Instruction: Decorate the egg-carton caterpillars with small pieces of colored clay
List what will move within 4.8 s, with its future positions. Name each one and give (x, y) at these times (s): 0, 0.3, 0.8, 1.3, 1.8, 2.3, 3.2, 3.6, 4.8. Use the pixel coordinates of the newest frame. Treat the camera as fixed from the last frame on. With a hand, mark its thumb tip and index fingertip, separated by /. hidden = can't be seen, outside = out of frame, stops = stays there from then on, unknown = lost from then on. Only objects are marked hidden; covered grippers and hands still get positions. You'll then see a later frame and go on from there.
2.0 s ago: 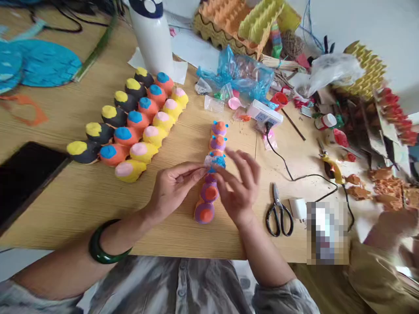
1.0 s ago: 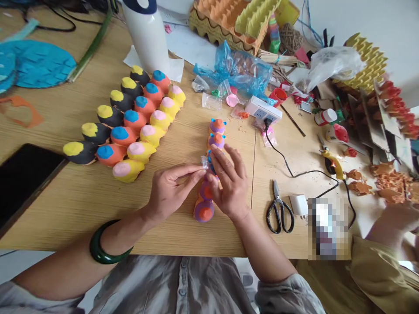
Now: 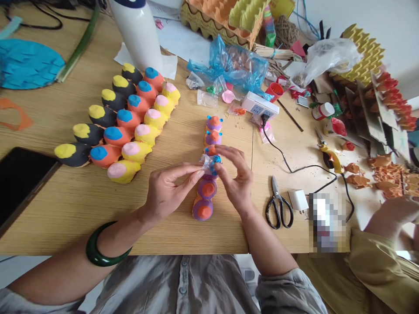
small piece of blue clay: hidden (230, 154) (234, 155) (226, 161) (224, 156) hidden hidden hidden (226, 160)
left hand: (203, 171)/(207, 170) (204, 170)/(205, 167) (205, 165)/(202, 163) (204, 164)/(202, 163) (203, 162)/(202, 163) (207, 167)/(206, 166) (205, 173)/(208, 170) (204, 169)/(205, 165) (203, 167)/(202, 173)
right hand: (217, 161)/(213, 154) (231, 153)/(226, 153) (237, 151)/(237, 141) (225, 157)/(223, 153) (223, 161)/(222, 150) (209, 170)/(204, 165) (222, 162)/(219, 162) (219, 166)/(216, 166) (228, 156)/(225, 159)

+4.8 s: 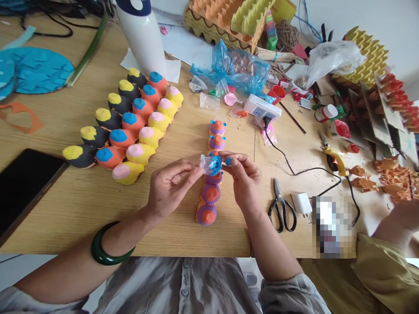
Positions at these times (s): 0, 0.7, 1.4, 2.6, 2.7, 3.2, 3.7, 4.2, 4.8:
small clear bag of blue clay: (211, 165) (211, 165) (215, 168) (212, 167) (213, 167) (215, 169) (214, 168) (213, 168) (215, 172)
small piece of blue clay: (228, 162) (231, 160) (233, 157) (237, 162) (238, 162) (239, 158) hidden hidden (236, 161)
left hand: (204, 169)/(204, 175) (205, 172)/(212, 171) (207, 178)/(215, 178) (206, 175)/(211, 173) (207, 176)/(212, 174) (210, 178)/(213, 176) (209, 176)/(213, 171) (210, 177)/(214, 174) (209, 181)/(211, 184)
right hand: (230, 158)/(227, 161) (224, 168)/(221, 165) (237, 155)/(232, 158) (221, 168)/(220, 166) (230, 164)/(228, 162) (239, 161)/(235, 160) (221, 172)/(218, 168) (222, 169)/(218, 168) (234, 163)/(229, 162)

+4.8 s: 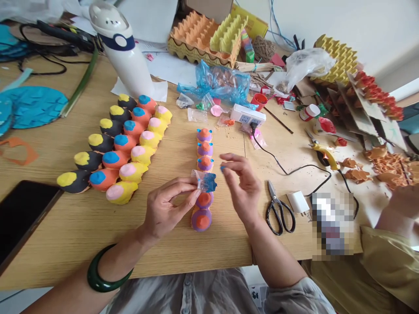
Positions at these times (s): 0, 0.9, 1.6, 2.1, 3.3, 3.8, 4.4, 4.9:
small clear bag of blue clay: (206, 181) (207, 184) (202, 175) (204, 181) (202, 181) (197, 178) (200, 180) (195, 178)
small piece of blue clay: (223, 168) (229, 163) hidden hidden hidden hidden (214, 173) (213, 172)
left hand: (200, 191)/(202, 193) (200, 193)/(201, 197) (197, 185)/(200, 182) (194, 182)/(196, 180) (193, 178)/(194, 180) (191, 175)/(188, 181) (195, 177)/(192, 181) (193, 175)/(189, 178)
right hand: (221, 170)/(217, 170) (222, 167)/(218, 170) (208, 181)/(204, 181) (217, 177)/(211, 177) (208, 182)/(198, 173) (206, 182)/(196, 172) (208, 178)/(199, 168) (202, 183)/(195, 174)

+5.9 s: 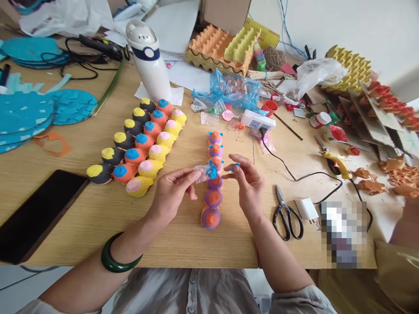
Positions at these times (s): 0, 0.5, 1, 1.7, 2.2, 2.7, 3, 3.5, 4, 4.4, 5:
small clear bag of blue clay: (208, 172) (206, 177) (206, 175) (208, 174) (210, 169) (209, 179) (212, 181) (215, 180) (213, 177) (211, 175) (206, 180)
small piece of blue clay: (236, 166) hidden hidden (232, 163) (224, 167) (227, 167) (229, 166) (232, 165) (239, 160) (237, 163) (229, 170)
left hand: (202, 171)/(202, 172) (206, 173)/(204, 177) (203, 172)/(202, 174) (201, 173)/(200, 172) (206, 176)/(207, 178) (208, 181)/(210, 186) (205, 177)/(209, 184) (205, 178)/(205, 185) (203, 175)/(204, 181) (202, 173)/(203, 176) (201, 168)/(197, 175)
right hand: (234, 166)/(231, 158) (213, 182)/(208, 178) (214, 181)/(208, 173) (230, 165)/(227, 163) (223, 171)/(220, 165) (217, 177)/(210, 175) (212, 181)/(206, 175) (235, 163)/(232, 159) (233, 167)/(238, 153) (240, 159)/(233, 157) (225, 175)/(221, 167)

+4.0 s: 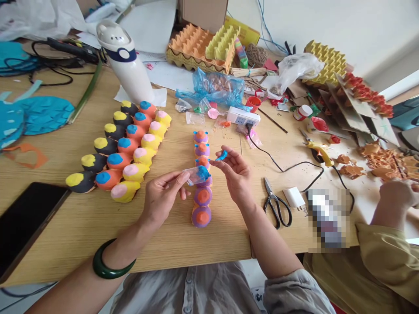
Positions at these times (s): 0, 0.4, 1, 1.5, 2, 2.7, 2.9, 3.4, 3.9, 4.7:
small clear bag of blue clay: (200, 174) (198, 172) (193, 177) (195, 178) (186, 159) (196, 165) (198, 166) (196, 164) (200, 171) (202, 179)
small piece of blue clay: (223, 155) (223, 159) (216, 166) (221, 161) (227, 157) (214, 164) (216, 163) hidden hidden hidden
left hand: (189, 173)/(192, 179) (188, 171)/(191, 174) (187, 166)/(184, 174) (194, 166)/(193, 170) (187, 154)/(180, 163) (191, 158)/(193, 162) (190, 159)/(194, 162) (187, 160)/(189, 162) (195, 166)/(198, 169) (200, 179)/(202, 186)
right hand: (217, 163)/(222, 149) (225, 154)/(219, 153) (212, 171)/(208, 164) (209, 173)/(202, 170) (225, 160)/(226, 153) (215, 163)/(214, 161) (213, 165)/(213, 159) (219, 158)/(220, 163) (211, 164)/(207, 166) (206, 177)/(208, 180)

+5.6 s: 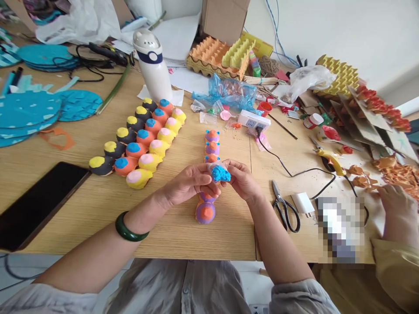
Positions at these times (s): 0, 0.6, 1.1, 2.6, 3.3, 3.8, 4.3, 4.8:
small clear bag of blue clay: (221, 174) (216, 171) (213, 171) (211, 176) (216, 169) (213, 170) (209, 166) (214, 165)
left hand: (212, 178)/(221, 176) (220, 173)/(215, 173) (222, 177)/(212, 170) (215, 168)/(212, 167) (217, 172)/(212, 165) (217, 170)/(206, 168) (210, 166)/(203, 165) (211, 170)/(212, 169)
right hand: (223, 164)/(222, 170) (221, 166)/(221, 167) (218, 167)/(222, 174) (214, 178)/(218, 172) (218, 162)/(220, 168) (217, 164)/(219, 170) (206, 168)/(215, 171) (211, 166)/(220, 173)

